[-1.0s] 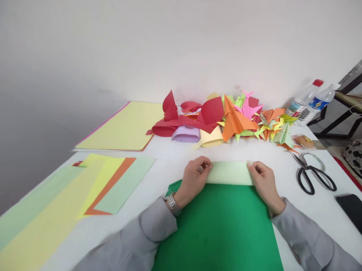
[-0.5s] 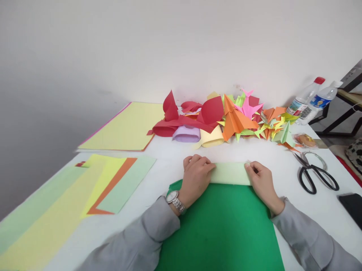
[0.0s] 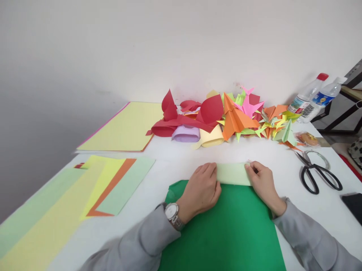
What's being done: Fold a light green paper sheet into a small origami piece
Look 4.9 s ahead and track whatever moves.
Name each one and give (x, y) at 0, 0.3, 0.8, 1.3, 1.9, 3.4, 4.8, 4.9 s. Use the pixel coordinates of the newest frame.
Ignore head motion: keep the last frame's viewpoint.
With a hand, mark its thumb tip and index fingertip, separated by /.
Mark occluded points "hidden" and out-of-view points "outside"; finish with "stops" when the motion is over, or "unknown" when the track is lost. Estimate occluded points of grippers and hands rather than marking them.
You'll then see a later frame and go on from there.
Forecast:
left hand: (218, 181)/(221, 173) (227, 193)/(227, 173) (231, 198)/(228, 175) (234, 203)/(234, 177) (234, 204)/(233, 177) (232, 204)/(235, 178) stops
right hand: (247, 165)/(248, 174) (248, 165)/(250, 174) (246, 165)/(248, 173) (246, 165)/(248, 173) (250, 168)/(249, 171) (248, 170)/(251, 170) (249, 175)/(245, 168) (249, 175)/(245, 169)

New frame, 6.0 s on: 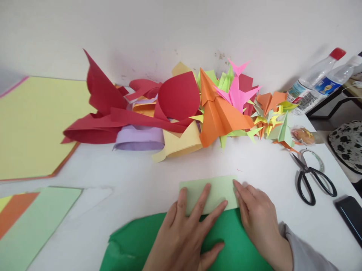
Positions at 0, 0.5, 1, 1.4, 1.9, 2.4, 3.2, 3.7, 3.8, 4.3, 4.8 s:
left hand: (214, 234)/(226, 202) (214, 235)/(224, 200) (219, 239)/(224, 201) (220, 245)/(221, 199) (222, 254)/(218, 200) outside/(210, 205) outside/(205, 207) outside/(201, 207) outside/(201, 208) (176, 256)/(196, 207) (175, 248)/(190, 211)
right hand: (240, 194)/(233, 182) (236, 195)/(233, 182) (229, 200)/(231, 183) (229, 199)/(232, 182) (225, 201)/(232, 183) (223, 202)/(232, 183) (228, 200)/(231, 183) stops

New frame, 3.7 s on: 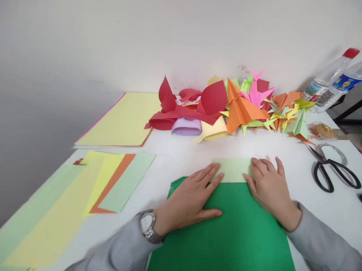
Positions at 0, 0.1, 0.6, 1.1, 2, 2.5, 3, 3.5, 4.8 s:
left hand: (221, 215)/(226, 175) (219, 215)/(225, 176) (210, 201)/(222, 174) (208, 198)/(218, 178) (208, 197)/(215, 184) (224, 212)/(228, 178) (214, 198)/(222, 184) (225, 211)/(233, 182) (238, 211)/(242, 183)

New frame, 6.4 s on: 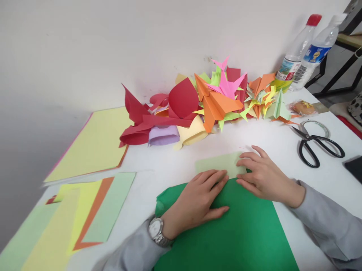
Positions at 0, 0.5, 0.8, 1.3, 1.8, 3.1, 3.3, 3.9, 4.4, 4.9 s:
left hand: (228, 210)/(231, 179) (227, 205)/(231, 179) (227, 206)/(232, 180) (219, 184)/(207, 157) (198, 176)/(182, 155) (212, 183)/(210, 175) (211, 183)/(210, 171) (207, 180)/(210, 179) (217, 185)/(214, 177) (223, 182)/(215, 173)
right hand: (238, 182)/(240, 183) (246, 170)/(256, 180) (237, 168)/(246, 168) (236, 170)/(240, 168) (248, 164)/(254, 167) (247, 160)/(246, 162) (247, 159)/(247, 162) (249, 156)/(249, 157) (235, 178)/(237, 163) (227, 180)/(230, 169)

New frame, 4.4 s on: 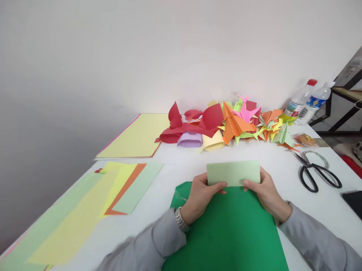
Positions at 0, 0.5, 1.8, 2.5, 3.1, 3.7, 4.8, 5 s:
small folded light green paper: (234, 174) (234, 168) (230, 162) (233, 158) (237, 155) (244, 164) (240, 167) (239, 168)
left hand: (229, 184)/(226, 179) (234, 181)/(227, 175) (231, 173)/(224, 177) (227, 170)/(223, 167) (225, 166)/(222, 172) (235, 177)/(233, 176) (238, 181)/(234, 170) (238, 183)/(235, 170)
right hand: (244, 180)/(245, 171) (237, 180)/(239, 174) (243, 173)/(248, 170) (248, 168)/(254, 168) (261, 160)/(259, 161) (240, 175)/(246, 174) (236, 180)/(238, 169) (237, 182)/(239, 167)

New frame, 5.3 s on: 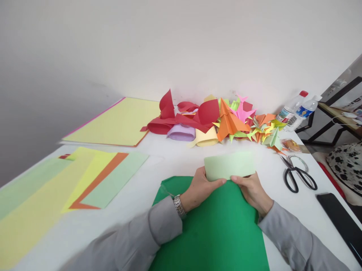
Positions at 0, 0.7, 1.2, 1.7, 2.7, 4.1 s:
small folded light green paper: (230, 166) (226, 164) (222, 160) (223, 159) (225, 167) (234, 161)
left hand: (229, 179)/(225, 167) (226, 176)/(221, 163) (221, 174)/(216, 163) (219, 170)/(215, 160) (229, 179)/(224, 168) (222, 174)/(220, 162)
right hand: (232, 178)/(236, 169) (236, 174)/(239, 164) (244, 167)/(246, 161) (245, 165)/(247, 160) (229, 181)/(232, 169) (239, 172)/(243, 160)

